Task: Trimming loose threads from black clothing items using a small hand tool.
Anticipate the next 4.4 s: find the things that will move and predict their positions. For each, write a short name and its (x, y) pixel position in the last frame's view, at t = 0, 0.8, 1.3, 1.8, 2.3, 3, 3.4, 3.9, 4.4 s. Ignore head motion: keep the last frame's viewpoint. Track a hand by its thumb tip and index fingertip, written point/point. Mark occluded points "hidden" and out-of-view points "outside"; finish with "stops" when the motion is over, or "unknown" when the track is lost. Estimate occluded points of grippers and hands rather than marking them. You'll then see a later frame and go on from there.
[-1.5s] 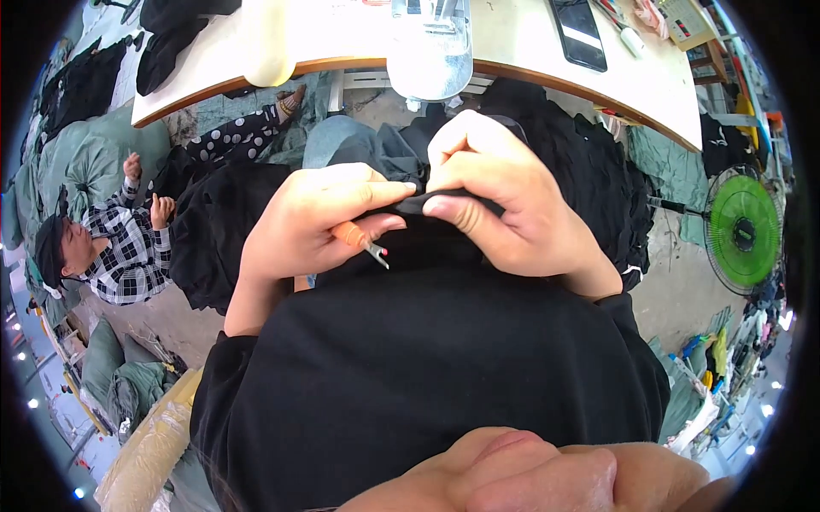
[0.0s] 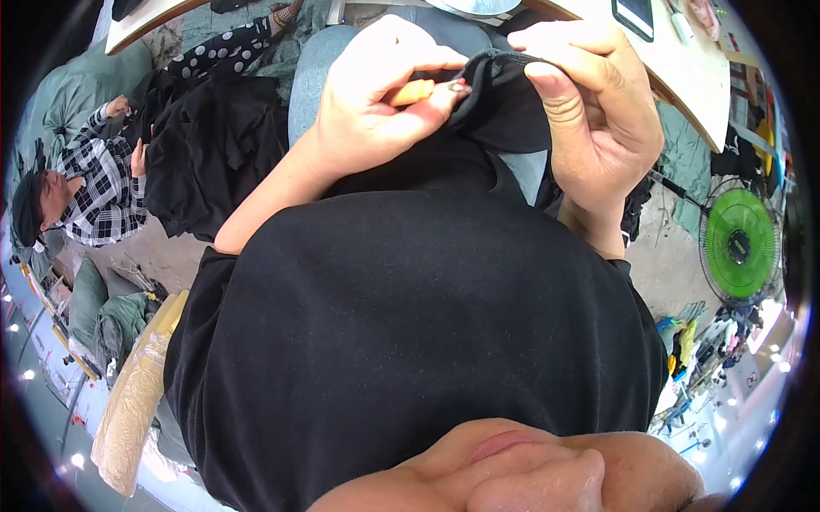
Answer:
black garment: (497, 102) (455, 45) (445, 35) (444, 39) (455, 51) (432, 66) (425, 72) (416, 76) (416, 74)
orange-handled seam ripper: (423, 90) hidden hidden hidden hidden (393, 99) (391, 122) (385, 134) (387, 132)
left hand: (452, 88)/(463, 61) outside outside outside outside (381, 124)/(386, 101) (384, 145)/(383, 126) (384, 157)/(370, 148) (389, 155)/(366, 155)
right hand: (523, 67)/(529, 47) (522, 18)/(525, 30) (507, 55)/(496, 6) (499, 59)/(504, 15) (498, 76)/(510, 70) (403, 126)/(403, 118) (403, 131)/(402, 124) (404, 128)/(404, 119) (405, 124)/(402, 115)

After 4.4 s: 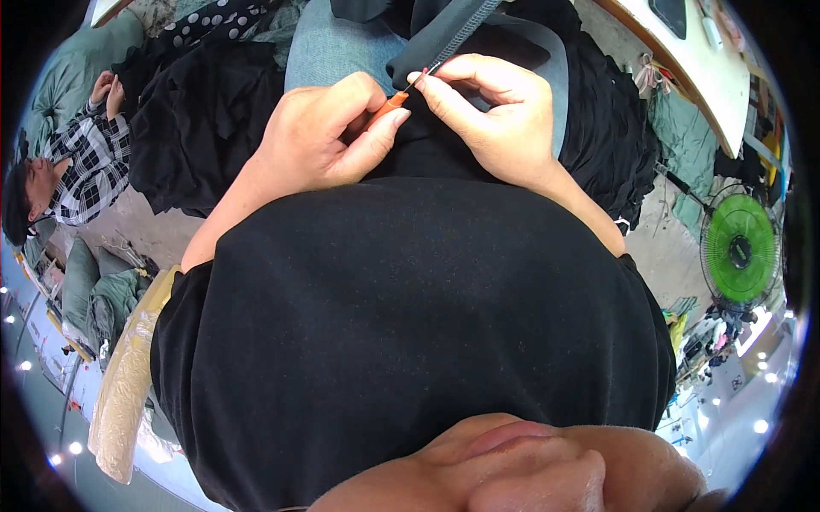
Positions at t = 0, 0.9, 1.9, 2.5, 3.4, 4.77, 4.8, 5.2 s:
black garment: (438, 36) (445, 27) (441, 19) (477, 17) (471, 8) outside stops
orange-handled seam ripper: (400, 97) (428, 51) (419, 64) (441, 12) (430, 14) (424, 41) stops
left hand: (401, 123)/(375, 122) (428, 74)/(419, 72) (420, 89)/(394, 92) (442, 36)/(419, 45) (430, 38)/(405, 46) (424, 68)/(393, 78) (424, 68)/(392, 78) (427, 62)/(404, 72)
right hand: (422, 89)/(418, 80) (423, 93)/(420, 83) (421, 76)/(443, 12) (421, 72)/(434, 15) outside (429, 30)/outside stops

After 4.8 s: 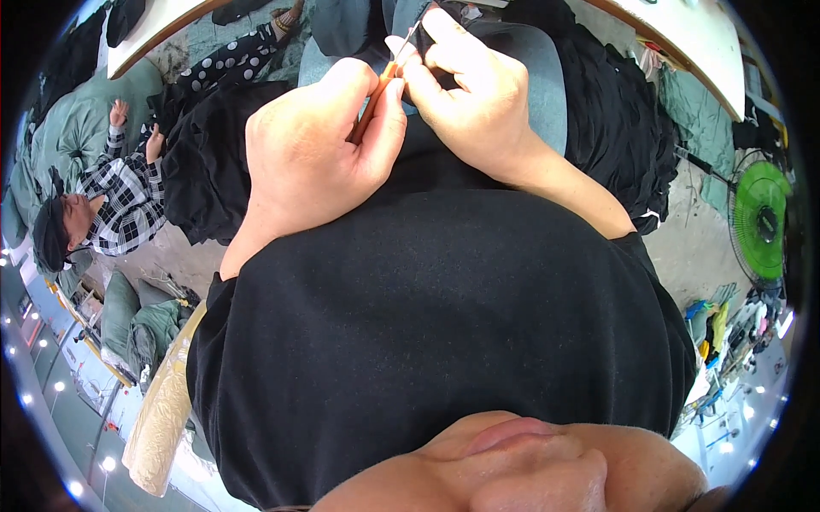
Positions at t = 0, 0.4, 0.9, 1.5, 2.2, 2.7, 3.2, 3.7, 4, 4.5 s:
black garment: (391, 26) (390, 27) (390, 26) (421, 23) (456, 20) (459, 22) (436, 37) (440, 38) (468, 62) (473, 73)
orange-handled seam ripper: (391, 69) (392, 68) (391, 63) (401, 24) outside outside outside outside (409, 30) (432, 68)
left hand: (397, 93)/(371, 107) (398, 87)/(379, 101) (403, 73)/(387, 82) (406, 47)/(383, 61) outside/(392, 19) outside outside (365, 6)/outside (414, 55)/(450, 14) (425, 82)/(457, 35)
right hand: (396, 58)/(414, 14) (396, 61)/(415, 16) (399, 69)/(410, 16) (416, 61)/(419, 9) (409, 71)/(409, 8) (413, 66)/(410, 31) (414, 28)/(433, 3) (500, 9)/outside (511, 20)/outside (502, 19)/(483, 23)

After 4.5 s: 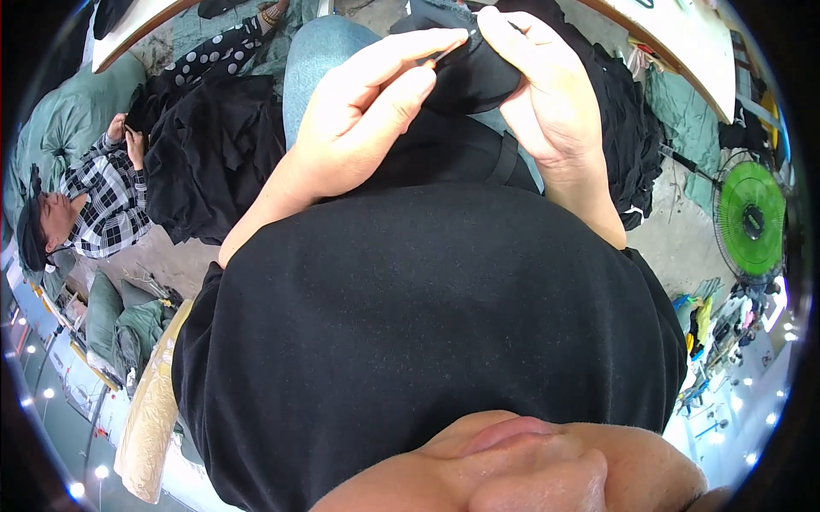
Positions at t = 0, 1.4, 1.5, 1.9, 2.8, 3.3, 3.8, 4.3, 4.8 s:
black garment: (471, 70) (479, 81) (478, 84) (449, 104) (480, 76) (481, 73) (477, 70) (471, 73) (471, 81)
orange-handled seam ripper: (430, 64) (440, 89) (440, 92) (424, 82) (439, 84) (438, 83) (437, 74) (435, 66) (432, 69)
left hand: (423, 78)/(457, 31) (434, 108)/(460, 45) (434, 113)/(459, 51) (414, 104)/(423, 68) (428, 95)/(464, 37) (429, 94)/(464, 39) (430, 93)/(459, 41) (427, 85)/(446, 40) (414, 81)/(450, 34)
right hand: (503, 18)/(484, 21) (506, 21)/(478, 28) (503, 25)/(476, 32) (477, 53)/(446, 44) (515, 13)/(486, 15) (516, 14)/(490, 21) (512, 14)/(485, 18) (497, 23)/(474, 29) (503, 57)/(484, 43)

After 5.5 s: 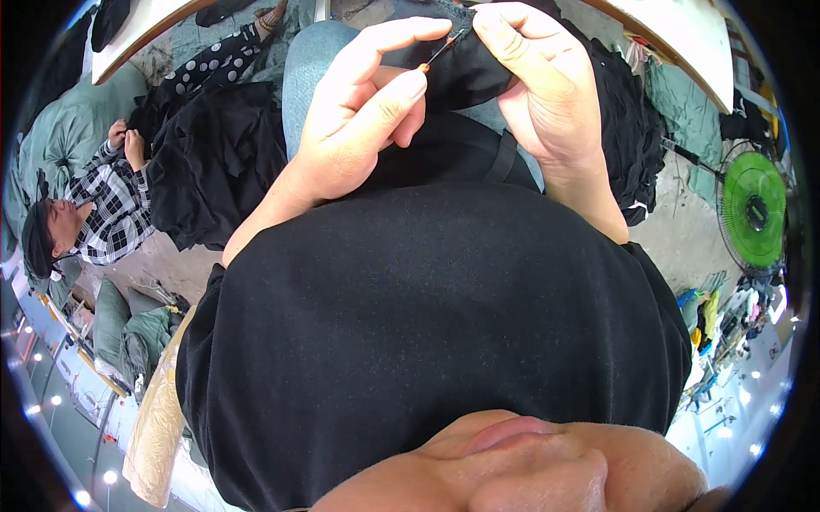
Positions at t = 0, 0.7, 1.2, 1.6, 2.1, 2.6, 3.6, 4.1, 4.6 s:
black garment: (464, 67) (448, 75) (441, 81) (452, 72) (446, 72) (441, 74) (438, 62) (452, 55) (445, 55)
orange-handled seam ripper: (424, 68) (414, 64) (411, 57) (417, 66) (414, 58) (415, 54) (405, 56) (423, 71) (417, 67)
left hand: (417, 83)/(443, 25) (403, 81)/(418, 32) (391, 65)/(413, 30) (407, 76)/(431, 28) (400, 69)/(421, 20) (395, 62)/(413, 22) (384, 62)/(411, 7) (409, 78)/(440, 19) (407, 75)/(437, 24)
right hand: (507, 38)/(485, 32) (467, 32)/(448, 27) (456, 51)/(439, 31) (471, 30)/(458, 18) (466, 36)/(454, 23) (456, 46)/(440, 25) (459, 61)/(452, 43) (480, 59)/(469, 41) (484, 78)/(459, 48)

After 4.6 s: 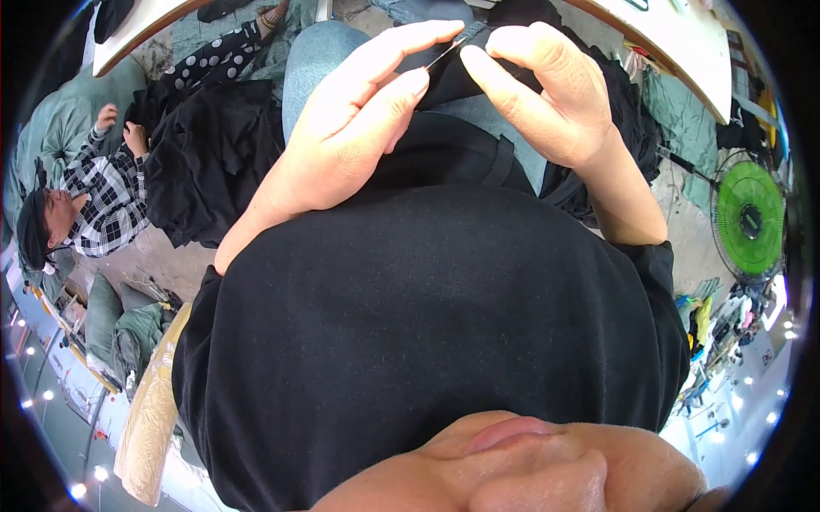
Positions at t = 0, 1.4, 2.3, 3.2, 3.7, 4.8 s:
black garment: (455, 58) (462, 48) (477, 57) (483, 60) (481, 84) (494, 76)
orange-handled seam ripper: (427, 68) (453, 76) (458, 95) (454, 104) (452, 81) (443, 120)
left hand: (417, 75)/(449, 26) (447, 79)/(470, 61) (447, 99)/(483, 64) (446, 106)/(484, 66) (430, 76)/(471, 76) (435, 121)/(477, 74)
right hand: (491, 82)/(470, 51) (491, 106)/(481, 93) (504, 117)/(501, 107) (506, 117)/(511, 113) (486, 150)/(489, 144) (500, 140)/(499, 135)

